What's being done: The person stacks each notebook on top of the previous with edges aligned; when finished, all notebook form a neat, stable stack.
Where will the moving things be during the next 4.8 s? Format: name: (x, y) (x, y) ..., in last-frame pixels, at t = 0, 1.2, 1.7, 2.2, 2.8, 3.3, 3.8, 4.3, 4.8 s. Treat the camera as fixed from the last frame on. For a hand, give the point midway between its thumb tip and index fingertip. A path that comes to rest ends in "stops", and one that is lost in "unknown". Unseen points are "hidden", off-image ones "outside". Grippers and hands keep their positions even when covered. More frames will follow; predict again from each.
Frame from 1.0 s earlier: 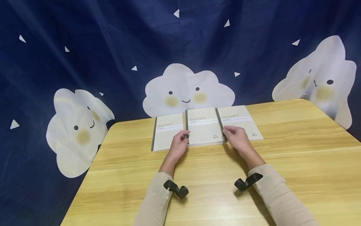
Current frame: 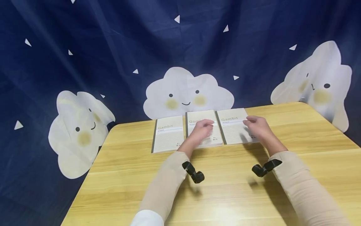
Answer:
left hand: (212, 125) (227, 123) (228, 121) (225, 119) (227, 119) (223, 120) (222, 123) (223, 124) (217, 125)

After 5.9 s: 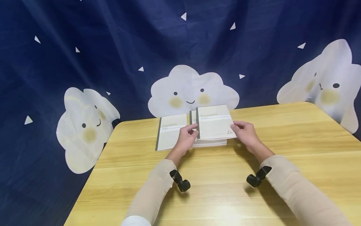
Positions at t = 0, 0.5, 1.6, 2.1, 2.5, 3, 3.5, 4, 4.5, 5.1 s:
cream Gambit notebook: (215, 122) (208, 124) stops
left hand: (197, 128) (190, 131) (191, 134) (191, 134) (181, 131) (163, 129) (159, 131) (158, 131) (154, 131) (150, 133)
right hand: (232, 124) (223, 125) (223, 128) (222, 127) (212, 124) (192, 125) (177, 128) (175, 130) stops

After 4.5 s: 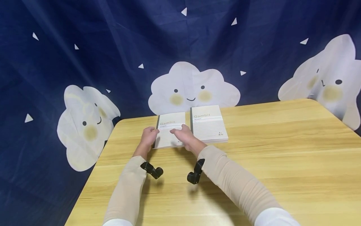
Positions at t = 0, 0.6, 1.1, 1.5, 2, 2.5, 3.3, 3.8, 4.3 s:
cream Gambit notebook: (171, 130) (166, 132) (164, 132) (163, 132) (164, 131) (166, 127) (186, 118) (202, 117) (209, 119)
left hand: (154, 129) (151, 131) (149, 130) (148, 131) (147, 131) (151, 131) (170, 123) (185, 123) (193, 126)
right hand: (176, 128) (175, 130) (173, 130) (173, 129) (175, 130) (180, 126) (200, 119) (216, 119) (222, 121)

